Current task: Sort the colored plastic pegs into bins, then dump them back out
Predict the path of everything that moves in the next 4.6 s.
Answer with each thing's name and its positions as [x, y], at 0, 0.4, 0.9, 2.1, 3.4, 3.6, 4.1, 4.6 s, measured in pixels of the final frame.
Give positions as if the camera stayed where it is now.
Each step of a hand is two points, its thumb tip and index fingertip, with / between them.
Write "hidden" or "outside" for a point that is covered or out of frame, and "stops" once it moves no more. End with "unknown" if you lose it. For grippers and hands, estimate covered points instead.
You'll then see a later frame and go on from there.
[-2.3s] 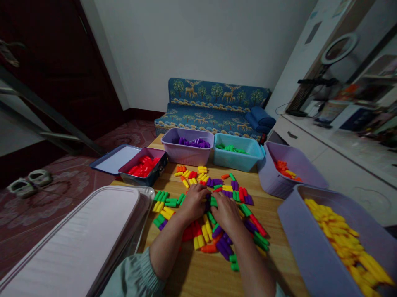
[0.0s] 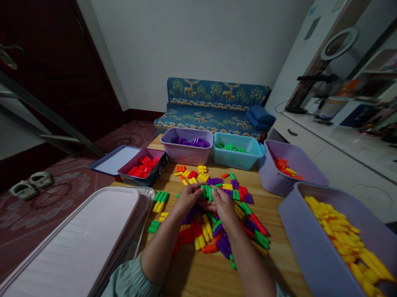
bunch of green pegs: [208, 192] [207, 194] [207, 192] [229, 147] stops
left hand: [207, 190]/[208, 184] [207, 189]/[206, 185] [206, 188]/[204, 185] [227, 153]/[225, 144] [182, 229]/[190, 219] [187, 240]/[196, 232] [184, 256]/[194, 247] [180, 259]/[184, 235]
right hand: [211, 188]/[207, 185] [210, 189]/[209, 190] [210, 189]/[209, 189] [233, 146]/[237, 146] [220, 237]/[214, 229] [219, 243]/[214, 236] [219, 235]/[209, 217] [207, 254]/[203, 237]

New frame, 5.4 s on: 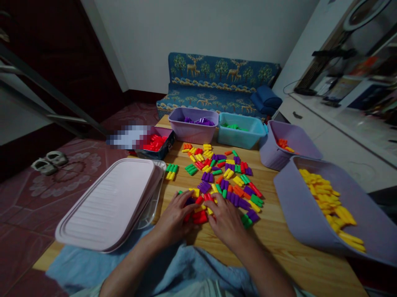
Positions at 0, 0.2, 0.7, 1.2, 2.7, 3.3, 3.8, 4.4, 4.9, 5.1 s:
bunch of red pegs: [198, 217] [198, 217] [198, 217] [198, 217] [192, 214] [192, 214] [199, 203] [201, 204] [202, 201] [204, 201]
red double peg: hidden hidden hidden [186, 185] [187, 177] stops
left hand: [197, 223]/[201, 205] [197, 209]/[200, 194] [198, 214]/[202, 214] [186, 190]/[191, 186] [186, 210]/[189, 209] [187, 206]/[190, 207] [186, 194]/[198, 196] [198, 207]/[200, 195] [200, 207]/[201, 194] [201, 207]/[203, 195]
right hand: [213, 213]/[204, 203] [218, 205]/[213, 199] [213, 212]/[211, 210] [215, 211]/[213, 206] [201, 213]/[196, 208] [200, 219]/[195, 211] [202, 205]/[199, 197] [204, 202]/[202, 196] [201, 206]/[204, 194] [200, 206]/[204, 194]

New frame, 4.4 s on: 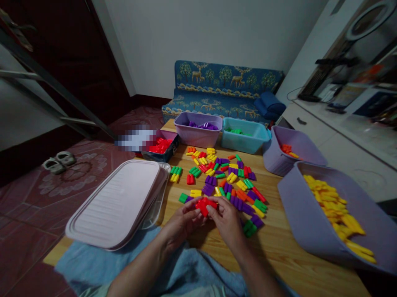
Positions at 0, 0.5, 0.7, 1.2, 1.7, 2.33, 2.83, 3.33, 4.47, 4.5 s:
bunch of red pegs: [205, 206] [206, 203] [208, 203] [207, 207] [208, 205] [206, 205] [196, 206] [188, 212] [162, 144] [162, 144]
left hand: [202, 209]/[204, 198] [204, 209]/[205, 196] [205, 209]/[207, 198] [206, 209]/[206, 202] [205, 208]/[203, 203] [205, 208]/[205, 196] [195, 193]/[202, 192] [193, 198]/[198, 197] unknown
right hand: [208, 205]/[206, 199] [205, 208]/[207, 196] [204, 209]/[207, 197] [205, 208]/[207, 202] [208, 205]/[207, 201] [206, 211]/[205, 196] [203, 212]/[198, 192] [213, 192]/[213, 184] [213, 193]/[213, 187] [213, 194]/[212, 187]

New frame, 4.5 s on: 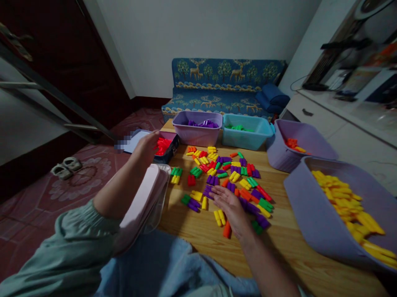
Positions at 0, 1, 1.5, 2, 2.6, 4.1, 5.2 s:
bunch of purple pegs: [194, 205] [196, 195] [210, 202] [219, 200] [197, 198] [212, 199] [210, 185]
green double peg: [185, 200] [189, 204] [201, 202] hidden hidden hidden [187, 217]
right hand: [214, 195]/[214, 188] [217, 188]/[210, 184] [204, 195]/[204, 193] [215, 189]/[213, 190] [229, 189]/[227, 184] [219, 206]/[220, 194] [215, 190]/[213, 185]

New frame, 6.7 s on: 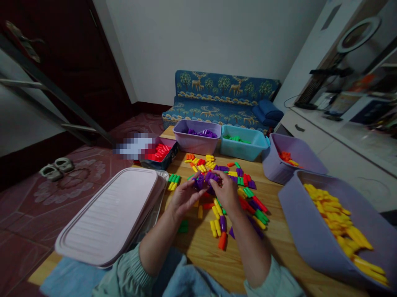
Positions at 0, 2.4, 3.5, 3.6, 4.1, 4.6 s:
bunch of purple pegs: [207, 180] [205, 134] stops
bunch of orange pegs: hidden [208, 204] [208, 204] [207, 203] [211, 197] [211, 194]
red double peg: [189, 188] [189, 188] [190, 189] [190, 189] [195, 182] [205, 187]
right hand: [212, 179]/[211, 172] [200, 135]/[200, 137] [207, 206]/[200, 194] [207, 206]/[201, 196] [213, 200]/[211, 195] [213, 197]/[212, 191]

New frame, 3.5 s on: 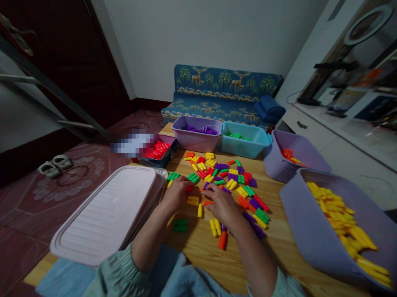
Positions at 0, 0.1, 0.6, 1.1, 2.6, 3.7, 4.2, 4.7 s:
bunch of orange pegs: [207, 203] [207, 202] [211, 196] [211, 193] [200, 189] [198, 187] stops
red double peg: [189, 188] [190, 188] [195, 181] [205, 186] hidden hidden hidden hidden
left hand: [188, 192]/[195, 190] [189, 190]/[195, 188] [194, 178]/[194, 177] [205, 186]/[205, 182] [198, 180]/[204, 179] [202, 185]/[202, 177] stops
right hand: [207, 205]/[200, 193] [207, 205]/[201, 195] [213, 199]/[211, 194] [213, 196]/[212, 190] [223, 188]/[223, 186] [243, 193]/[242, 189] [241, 205]/[235, 201] [232, 201]/[228, 188]

